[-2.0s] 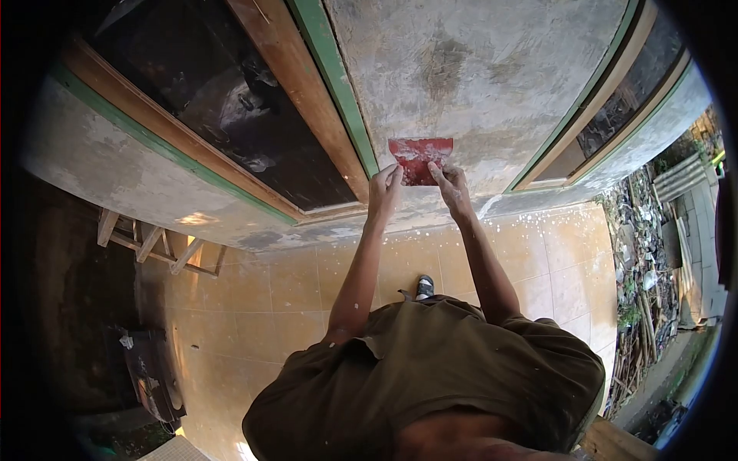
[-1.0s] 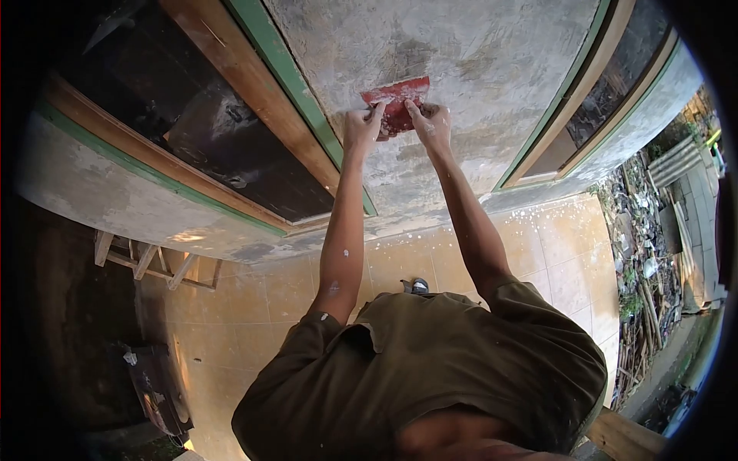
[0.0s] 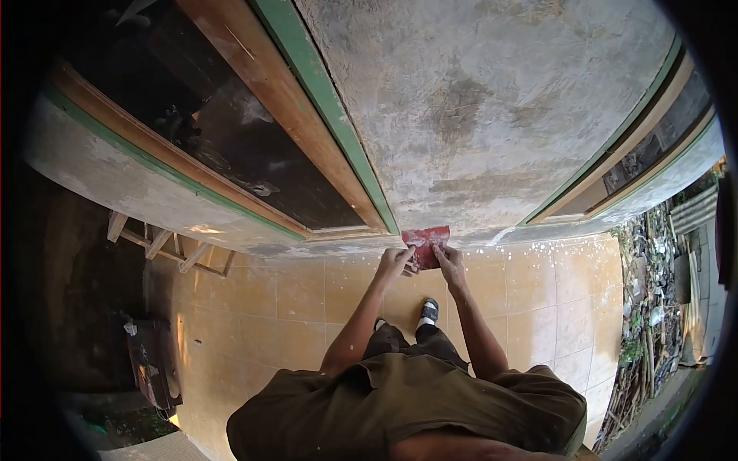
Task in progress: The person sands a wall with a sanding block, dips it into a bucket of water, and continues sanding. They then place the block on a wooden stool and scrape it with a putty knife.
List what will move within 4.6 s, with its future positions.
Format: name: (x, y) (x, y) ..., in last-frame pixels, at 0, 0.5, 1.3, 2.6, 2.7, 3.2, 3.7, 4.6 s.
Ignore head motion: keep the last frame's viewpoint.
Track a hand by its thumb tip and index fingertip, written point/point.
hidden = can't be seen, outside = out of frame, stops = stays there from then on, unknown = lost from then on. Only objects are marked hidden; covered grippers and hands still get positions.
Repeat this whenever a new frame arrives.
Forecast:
red sandpaper sheet: (426, 247) (353, 277) (208, 309) (136, 272) (129, 271) (114, 258) (103, 237) (107, 220)
left hand: (413, 247)/(413, 259) (327, 301)/(334, 300) (206, 328)/(214, 324) (129, 285)/(136, 281) (125, 282)/(131, 279) (115, 265)/(117, 265) (104, 242)/(105, 242) (106, 223)/(109, 225)
right hand: (434, 247)/(436, 256) (361, 279)/(359, 281) (212, 306)/(215, 308) (137, 270)/(141, 268) (129, 269)/(134, 267) (115, 258)/(118, 255) (107, 218)/(107, 214) (107, 209)/(105, 204)

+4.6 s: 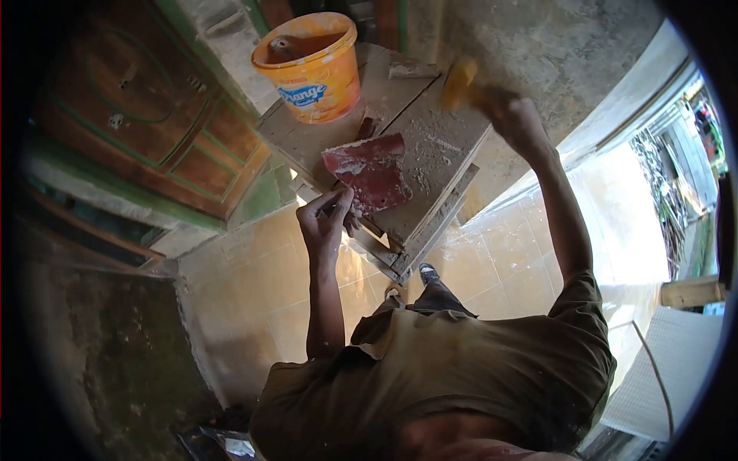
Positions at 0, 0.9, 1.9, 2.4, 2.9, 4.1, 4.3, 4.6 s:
red sandpaper sheet: (369, 173) (417, 167) (419, 172) (420, 173) (419, 172) (410, 174) stops
yellow putty knife: (467, 88) (485, 126) (501, 180) (517, 152) (483, 147) (451, 163) stops
left hand: (351, 191)/(353, 198) (391, 175)/(387, 188) (382, 180)/(380, 184) (383, 181)/(382, 189) (391, 222)/(389, 222) (436, 240)/(446, 207) (437, 237)/(445, 200) (439, 236)/(445, 201)
right hand: (480, 102)/(479, 83) (493, 141)/(490, 127) (517, 178)/(503, 171) (522, 166)/(511, 164) (502, 166)/(498, 136) (469, 167)/(454, 159) stops

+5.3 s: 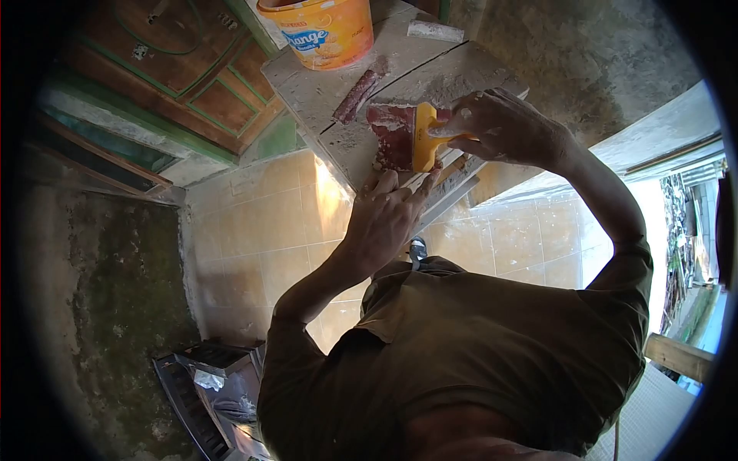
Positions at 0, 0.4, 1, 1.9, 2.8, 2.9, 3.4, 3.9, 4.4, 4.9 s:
yellow putty knife: (435, 136) (428, 137) (413, 135) (393, 134) (424, 124) (423, 127) (417, 121) (405, 116) (403, 113) (399, 111)
left hand: (416, 212)/(433, 170) (418, 209)/(432, 171) (418, 208)/(434, 170) (415, 211)/(435, 170) (408, 203)/(417, 171) (397, 196)/(401, 169) (397, 192)/(389, 170) stops
right hand: (462, 148)/(445, 127) (454, 147)/(439, 126) (438, 141)/(435, 127) (421, 136)/(419, 133) (446, 136)/(432, 119) (445, 138)/(433, 123) (440, 127)/(440, 121) (431, 116)/(433, 113) (425, 108)/(433, 109) (427, 119)/(421, 106)

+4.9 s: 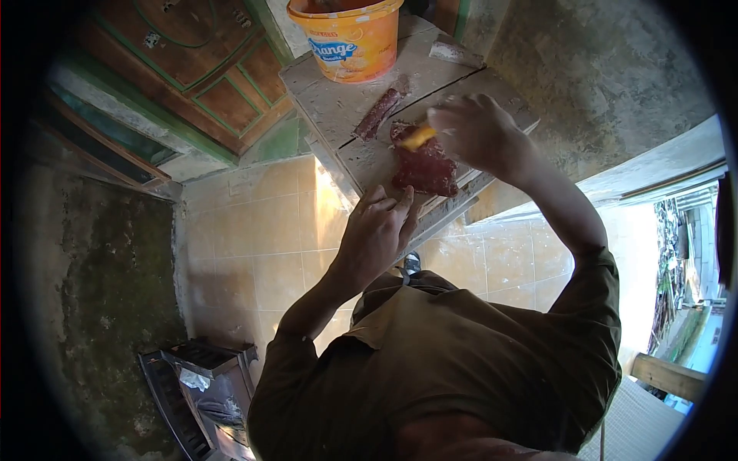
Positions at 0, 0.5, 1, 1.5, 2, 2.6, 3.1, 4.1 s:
red sandpaper sheet: (423, 161) (426, 161) (444, 165) (444, 157) (443, 157) (441, 155) (440, 158) (433, 161)
yellow putty knife: (422, 135) (428, 127) (510, 157) (500, 158) (491, 138) (487, 150) (461, 136) (441, 151)
left hand: (417, 212)/(411, 189) (407, 208)/(406, 189) (437, 219)/(441, 200) (438, 205)/(441, 191) (438, 204)/(440, 191) (437, 205)/(439, 192) stops
right hand: (448, 145)/(443, 131) (451, 129)/(449, 122) (530, 183)/(525, 166) (520, 182)/(516, 166) (504, 159)/(498, 145) (499, 160)/(493, 148) (483, 156)/(478, 149) (454, 157)/(458, 150)

